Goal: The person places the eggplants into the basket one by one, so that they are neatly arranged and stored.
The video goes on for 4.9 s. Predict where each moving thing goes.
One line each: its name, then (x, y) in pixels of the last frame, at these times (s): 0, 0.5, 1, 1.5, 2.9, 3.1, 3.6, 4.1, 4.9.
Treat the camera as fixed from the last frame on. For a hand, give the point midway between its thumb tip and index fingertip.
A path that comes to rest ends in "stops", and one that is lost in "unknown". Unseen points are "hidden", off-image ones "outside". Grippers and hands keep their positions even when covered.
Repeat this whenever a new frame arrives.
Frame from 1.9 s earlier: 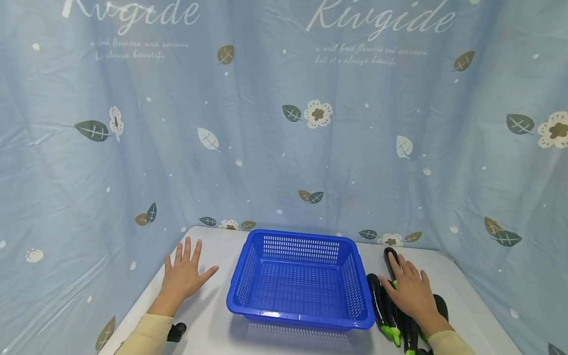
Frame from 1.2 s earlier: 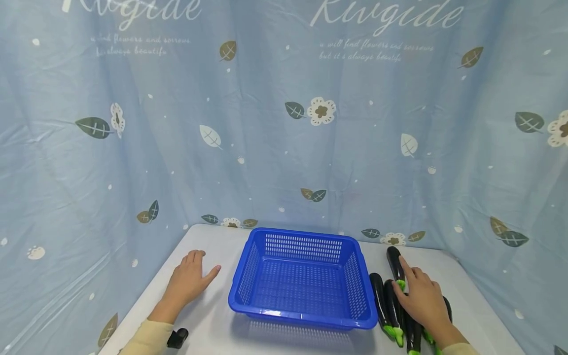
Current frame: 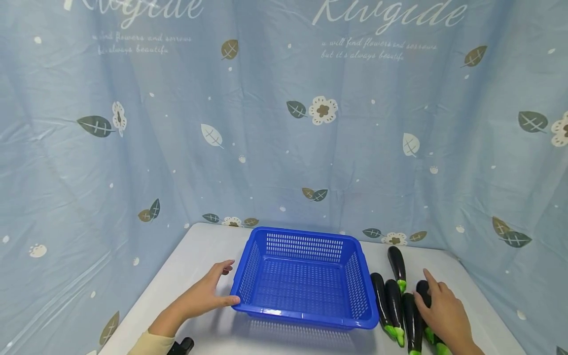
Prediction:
dark purple eggplant with green stem: (443, 317) (443, 317) (443, 317) (443, 317) (439, 318) (439, 318) (439, 318) (440, 314) (433, 305)
right hand: (423, 286) (434, 295) (442, 302) (444, 309) (439, 306) (440, 307) (441, 307) (443, 302) (437, 293)

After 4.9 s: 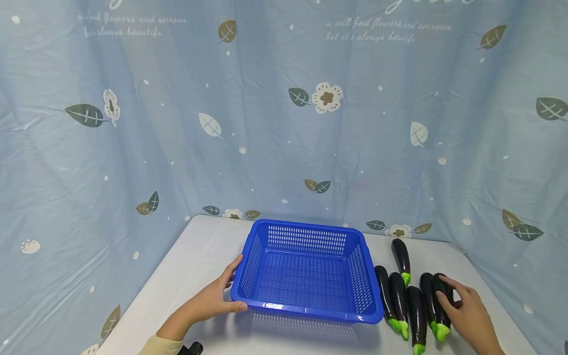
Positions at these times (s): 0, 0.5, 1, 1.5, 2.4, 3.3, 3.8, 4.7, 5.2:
dark purple eggplant with green stem: (442, 304) (433, 298) (427, 296) (420, 293) (409, 289) (398, 284) (394, 281) (389, 276) (386, 270)
right hand: (443, 288) (433, 282) (427, 279) (419, 277) (406, 273) (396, 269) (392, 265) (387, 259) (384, 254)

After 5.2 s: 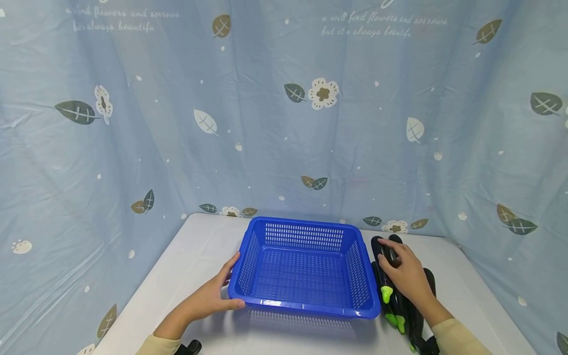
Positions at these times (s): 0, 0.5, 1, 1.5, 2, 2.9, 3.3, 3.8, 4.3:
dark purple eggplant with green stem: (382, 266) (378, 261) (371, 257) (366, 253) (361, 250) (351, 245) (348, 246) (347, 243) (343, 241)
right hand: (381, 250) (376, 244) (369, 242) (364, 236) (358, 234) (346, 230) (344, 230) (342, 228) (338, 225)

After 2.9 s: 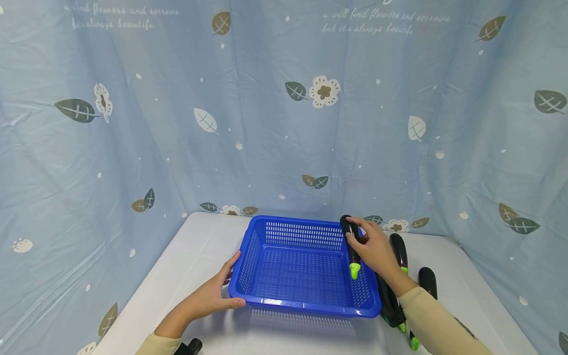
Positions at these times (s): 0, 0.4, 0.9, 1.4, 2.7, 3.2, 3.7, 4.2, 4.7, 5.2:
dark purple eggplant with green stem: (351, 245) (349, 245) (348, 242) (344, 240) (328, 241) (323, 242) (317, 243) (311, 243) (306, 243) (300, 243)
right hand: (347, 229) (345, 229) (343, 227) (338, 224) (322, 226) (317, 228) (310, 229) (305, 229) (300, 229) (293, 229)

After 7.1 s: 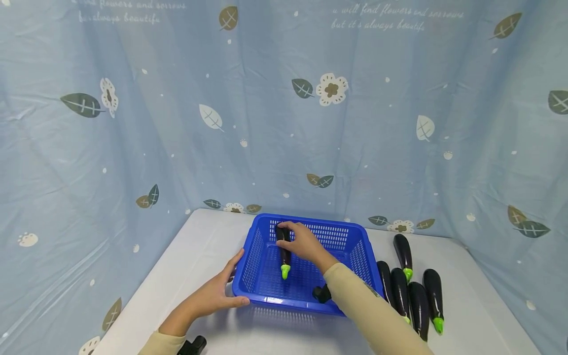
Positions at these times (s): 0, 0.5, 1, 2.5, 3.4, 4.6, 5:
dark purple eggplant with green stem: (284, 249) (278, 253) (276, 254) (270, 264) stops
right hand: (275, 236) (269, 239) (267, 241) (263, 255) (268, 250) (279, 245) (285, 243)

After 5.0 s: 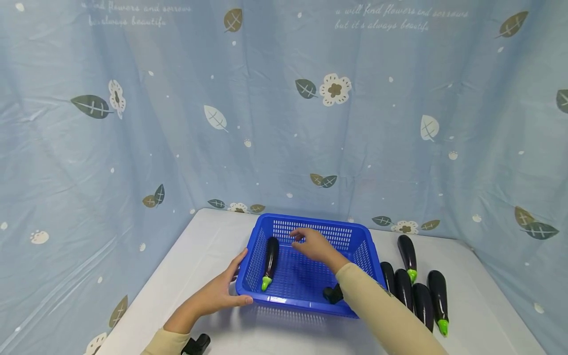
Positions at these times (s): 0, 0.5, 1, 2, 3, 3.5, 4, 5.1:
right hand: (289, 242) (297, 241) (306, 241) (320, 239) (333, 238) (335, 236) (338, 236) (347, 233)

